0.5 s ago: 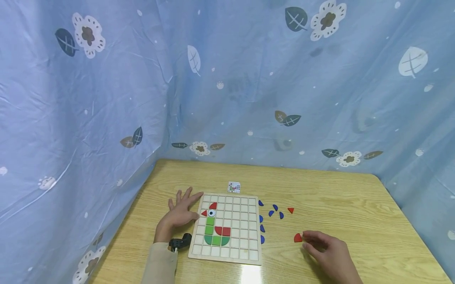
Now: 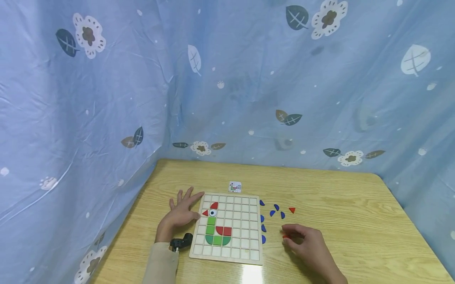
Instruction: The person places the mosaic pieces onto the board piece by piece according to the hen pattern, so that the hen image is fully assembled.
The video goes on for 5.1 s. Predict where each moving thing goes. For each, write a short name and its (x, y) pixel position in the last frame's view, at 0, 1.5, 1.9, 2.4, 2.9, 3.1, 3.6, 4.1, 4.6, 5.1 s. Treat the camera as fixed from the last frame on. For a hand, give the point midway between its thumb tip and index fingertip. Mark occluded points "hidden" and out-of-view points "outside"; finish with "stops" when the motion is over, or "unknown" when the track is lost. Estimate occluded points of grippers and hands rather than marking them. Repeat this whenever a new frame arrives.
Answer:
red quarter-circle piece: (286, 238) (283, 243) (275, 237) (255, 231) (239, 233) (237, 232) stops
right hand: (285, 237) (282, 241) (274, 237) (253, 231) (236, 233) (233, 233) (234, 231) (233, 231) (256, 226) (293, 216)

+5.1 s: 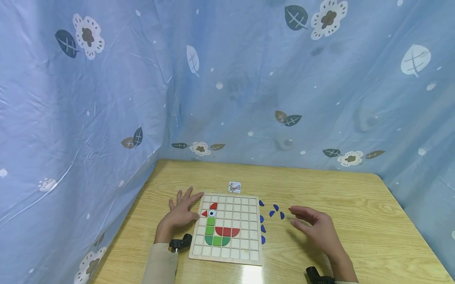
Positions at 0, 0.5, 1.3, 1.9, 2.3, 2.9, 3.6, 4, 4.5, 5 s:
red triangle piece: (290, 210) (292, 210) (291, 209) (285, 223) (271, 231) (238, 242) (217, 249) (216, 250) stops
right hand: (292, 217) (297, 210) (293, 210) (287, 222) (272, 232) (239, 244) (214, 253) (212, 254) (212, 256) (215, 254)

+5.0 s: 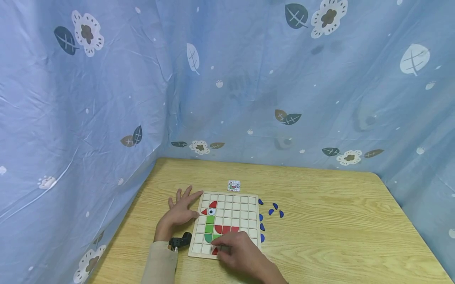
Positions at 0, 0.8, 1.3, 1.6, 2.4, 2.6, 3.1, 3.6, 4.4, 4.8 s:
blue semicircle piece: (282, 213) (282, 213) (282, 213) (282, 213) (280, 224) (281, 224) (283, 228) (282, 233) (264, 226) (245, 221)
right hand: (215, 252) (268, 235) (287, 228) (286, 223) (283, 226) (283, 222) (283, 227) (282, 233) (266, 227) (245, 223)

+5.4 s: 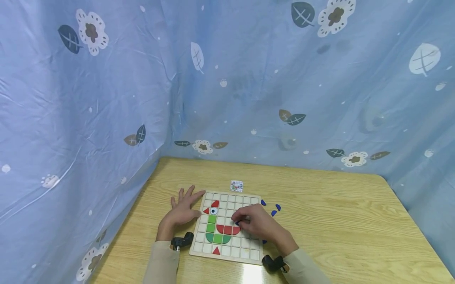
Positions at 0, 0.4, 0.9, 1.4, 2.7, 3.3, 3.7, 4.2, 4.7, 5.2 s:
blue semicircle piece: (279, 207) (279, 207) (279, 207) (279, 207) (285, 222) (284, 222) (292, 232) (292, 232) (295, 239) (293, 239)
right hand: (236, 224) (236, 225) (242, 222) (275, 219) (289, 224) (282, 221) (292, 230) (290, 232) (297, 238) (292, 240)

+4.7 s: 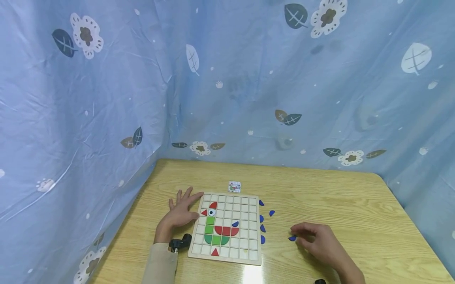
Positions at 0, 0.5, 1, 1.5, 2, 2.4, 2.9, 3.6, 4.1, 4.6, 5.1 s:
blue semicircle piece: (293, 238) (291, 238) (280, 229) (258, 216) (245, 217) stops
blue semicircle piece: (272, 213) (272, 213) (272, 213) (272, 213) hidden hidden hidden hidden (271, 214) (276, 223) (277, 222)
right hand: (295, 237) (290, 240) (281, 230) (259, 217) (244, 218) (242, 218) (242, 219) (255, 214) (269, 218) (278, 228) (279, 226)

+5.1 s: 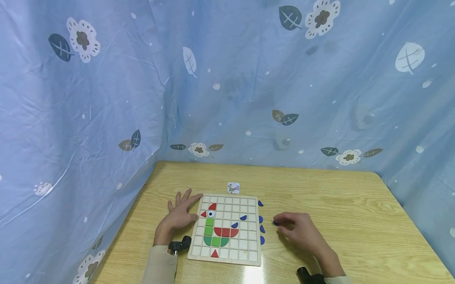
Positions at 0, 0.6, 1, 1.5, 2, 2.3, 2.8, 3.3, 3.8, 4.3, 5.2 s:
blue semicircle piece: (276, 222) (271, 222) (261, 222) (245, 226) (243, 226) (244, 226) (243, 226) (243, 226) (243, 226) (243, 226) hidden
blue semicircle piece: (260, 204) (260, 204) (260, 204) (260, 204) (260, 204) (260, 204) (266, 210) (272, 218) (279, 225) (276, 225) (248, 233)
right hand: (278, 227) (271, 224) (262, 224) (245, 228) (242, 229) (241, 229) (258, 210) (268, 218) (283, 228) (275, 227) (248, 235)

